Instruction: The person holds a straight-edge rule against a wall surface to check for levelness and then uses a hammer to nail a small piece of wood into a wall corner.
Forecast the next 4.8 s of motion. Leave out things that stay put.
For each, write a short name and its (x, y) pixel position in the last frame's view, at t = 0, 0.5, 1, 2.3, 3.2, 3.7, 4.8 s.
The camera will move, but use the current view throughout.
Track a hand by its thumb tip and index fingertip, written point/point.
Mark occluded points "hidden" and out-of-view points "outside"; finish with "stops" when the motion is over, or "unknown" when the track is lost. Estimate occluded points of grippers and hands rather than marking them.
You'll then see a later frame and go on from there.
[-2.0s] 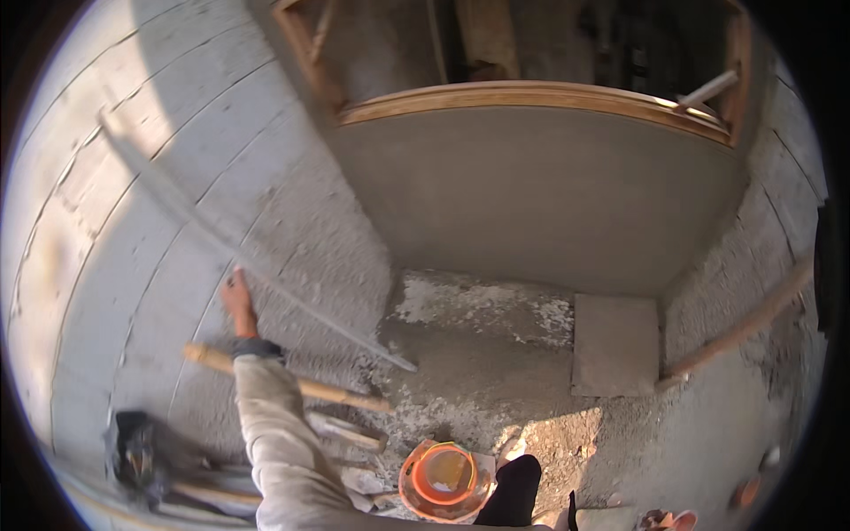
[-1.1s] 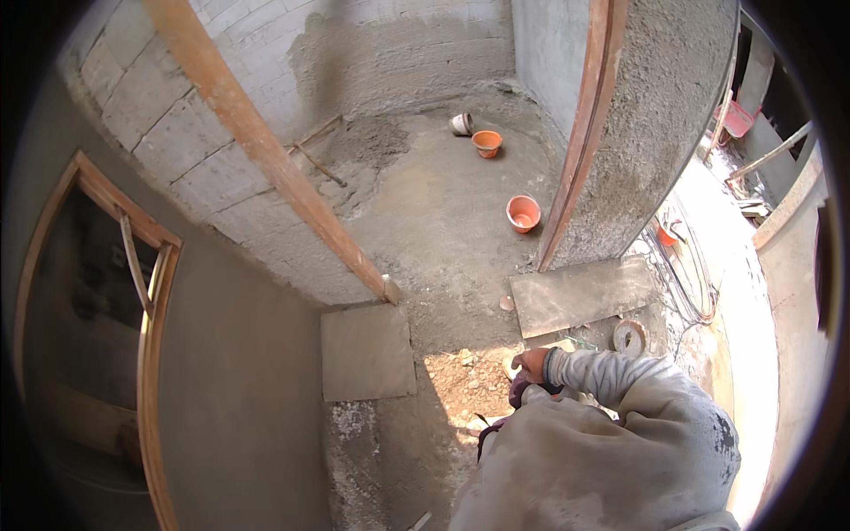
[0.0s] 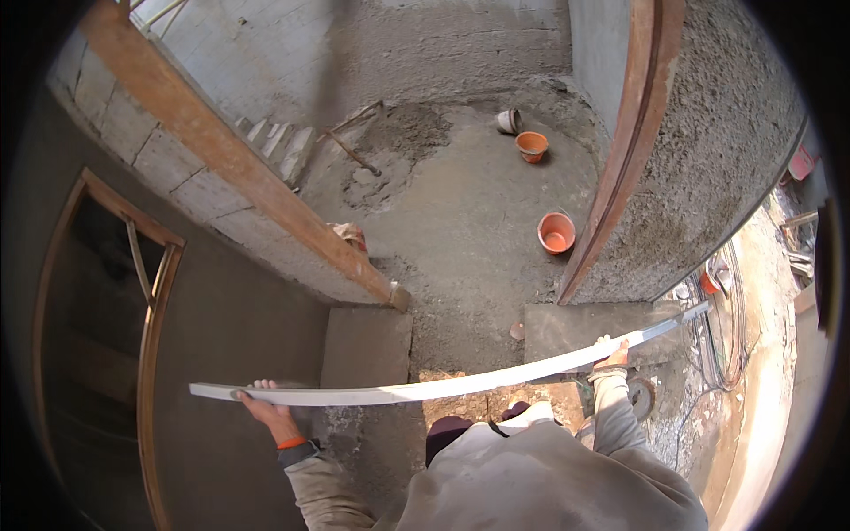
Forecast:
long aluminium straight-edge rule: (465, 385) (518, 336) (545, 314) (518, 291) (526, 294) (532, 301) (520, 312)
left hand: (235, 392)/(251, 385) (290, 336)/(299, 335) (329, 297)/(334, 298) (374, 292)/(378, 295) (379, 287)/(384, 288) (406, 295)/(409, 295) (389, 302)/(392, 300)
right hand: (627, 336)/(612, 335) (639, 313)/(618, 312) (621, 306)/(616, 306) (580, 283)/(582, 283) (577, 292)/(579, 292) (582, 299)/(588, 299) (576, 311)/(589, 316)

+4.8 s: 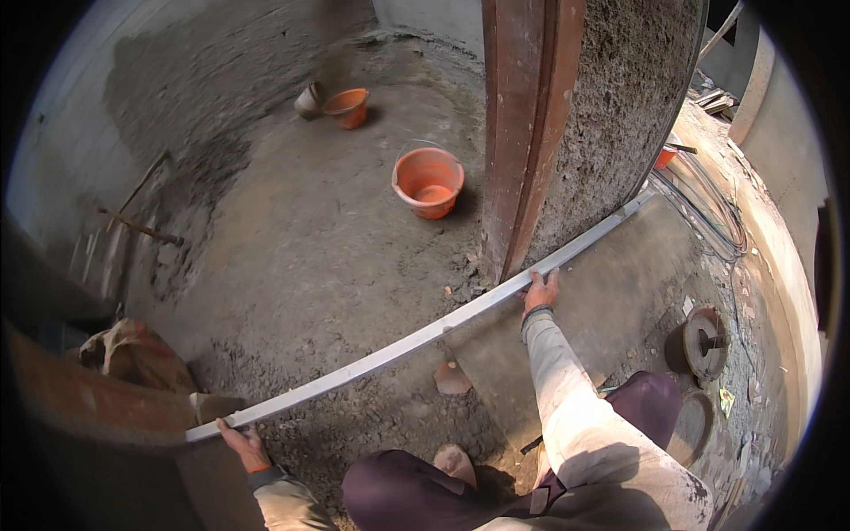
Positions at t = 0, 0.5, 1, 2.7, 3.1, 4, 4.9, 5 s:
long aluminium straight-edge rule: (436, 329) (421, 336) (418, 326) (482, 293) (515, 277) (477, 306) (532, 276) (531, 277)
left hand: (215, 418)/(223, 412) (223, 415)/(231, 411) (210, 432)/(220, 423) (489, 314)/(466, 303) (481, 324)/(465, 310) (485, 317)/(459, 310) stops
right hand: (532, 269)/(556, 265) (539, 260)/(560, 261) (502, 262)/(528, 259) (670, 175)/(659, 172) (660, 163)/(649, 161) (672, 214)/(666, 207) (625, 183)/(623, 200) (625, 182)/(623, 198)

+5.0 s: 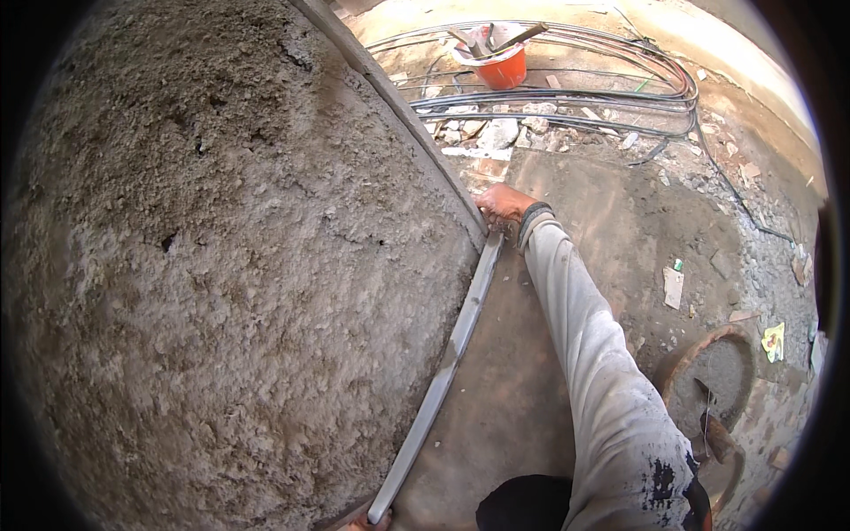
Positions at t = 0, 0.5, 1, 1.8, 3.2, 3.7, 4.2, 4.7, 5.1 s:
left hand: (391, 513)/(372, 508) (391, 512)/(372, 510) (389, 508)/(373, 501) (393, 515)/(376, 515) (396, 511)/(380, 501) (402, 506)/(381, 508) (394, 509)/(372, 511) (385, 515)/(370, 517) (385, 520)/(368, 525)
right hand: (465, 198)/(482, 215) (466, 200)/(484, 216) (469, 200)/(484, 216) (478, 200)/(491, 217) (474, 194)/(487, 207) (475, 299)/(481, 302) (465, 298)/(470, 303) (461, 290)/(466, 293) (461, 303)/(474, 280)

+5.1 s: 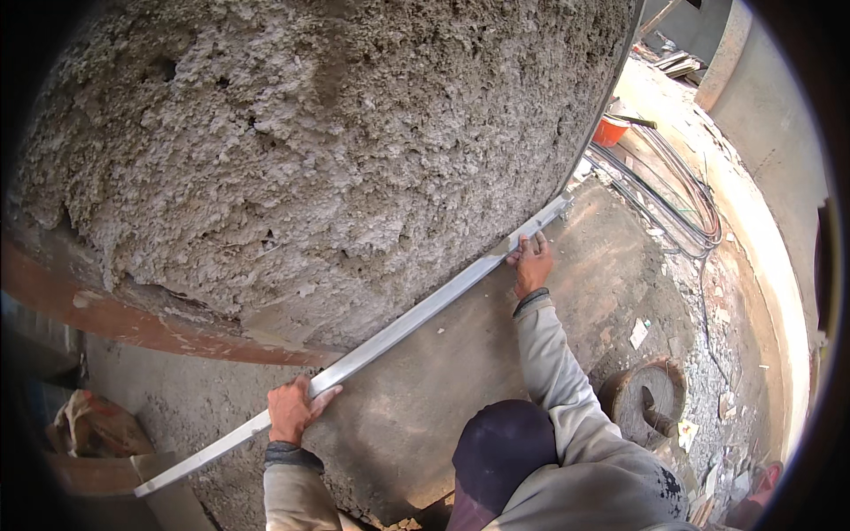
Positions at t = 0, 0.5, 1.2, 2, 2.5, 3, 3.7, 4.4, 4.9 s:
long aluminium straight-edge rule: (329, 377) (328, 376) (332, 375) (293, 395) (291, 403) (344, 366) stops
left hand: (337, 392)/(307, 392) (336, 392)/(306, 393) (343, 387)/(313, 384) (220, 441)/(233, 440) (221, 438)/(232, 433) (214, 442)/(222, 436) (211, 441)/(218, 436) stops
right hand: (521, 235)/(532, 230) (519, 240)/(530, 232) (515, 239)/(534, 231) (431, 291)/(429, 301) (432, 297)/(427, 305) (431, 302)/(429, 313) (427, 307)/(423, 316) (420, 304)/(419, 315) (419, 307)/(416, 318)

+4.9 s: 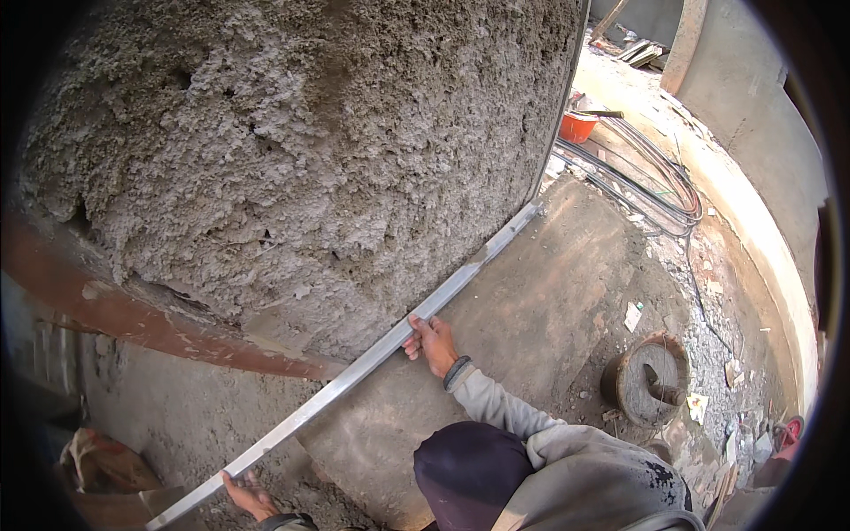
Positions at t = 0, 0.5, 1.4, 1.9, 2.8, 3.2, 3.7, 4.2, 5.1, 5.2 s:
long aluminium straight-edge rule: (345, 380) (349, 356) (333, 382) (350, 360) (323, 349) (269, 376) (304, 375) (341, 366) (334, 380) (334, 383)
left hand: (217, 474)/(223, 469) (202, 476)/(207, 473) (214, 472)/(222, 468) (209, 475)/(212, 470) (181, 475)/(193, 467) (165, 471)/(182, 459) (160, 492)/(169, 486) (152, 484)/(162, 478) (132, 490)/(156, 483) (132, 491)/(157, 484)
right hand: (413, 312)/(412, 324) (410, 293)/(412, 305) (418, 296)/(419, 308) (416, 291)/(418, 304) (420, 246)/(422, 263) (448, 230)/(443, 241) (393, 270)/(395, 277) (385, 285)/(389, 299) (364, 261)/(360, 267) (365, 267)/(363, 272)

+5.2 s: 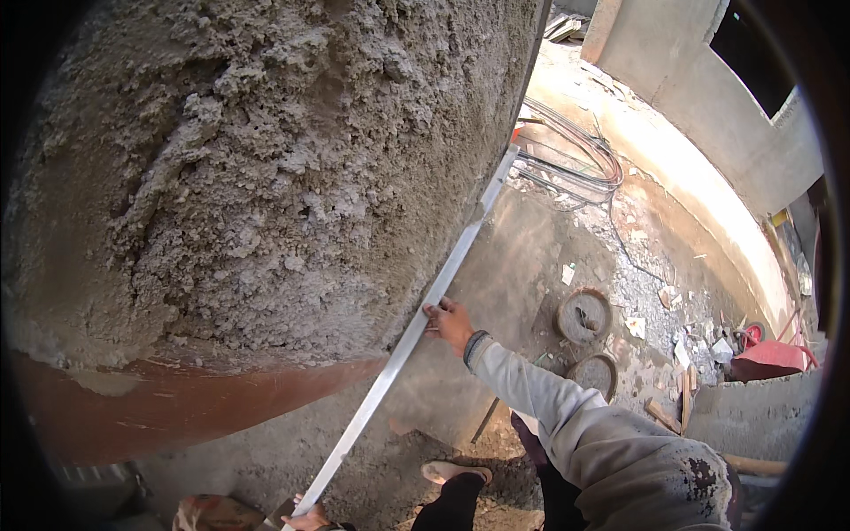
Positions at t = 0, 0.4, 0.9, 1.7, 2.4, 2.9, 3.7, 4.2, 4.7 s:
long aluminium straight-edge rule: (394, 365) (395, 369) (412, 442) hidden (443, 183) (563, 314) stops
small flat piece of wood: hidden hidden hidden hidden hidden hidden (682, 371) (674, 369) (730, 250)
right hand: (427, 306)/(423, 307) (428, 314)/(424, 314) (438, 385)/(428, 392) (666, 366)/(663, 368) (646, 446)/(643, 448) (610, 509)/(612, 504) (672, 417)/(672, 416) (664, 385)/(667, 381) (724, 277)/(728, 274)

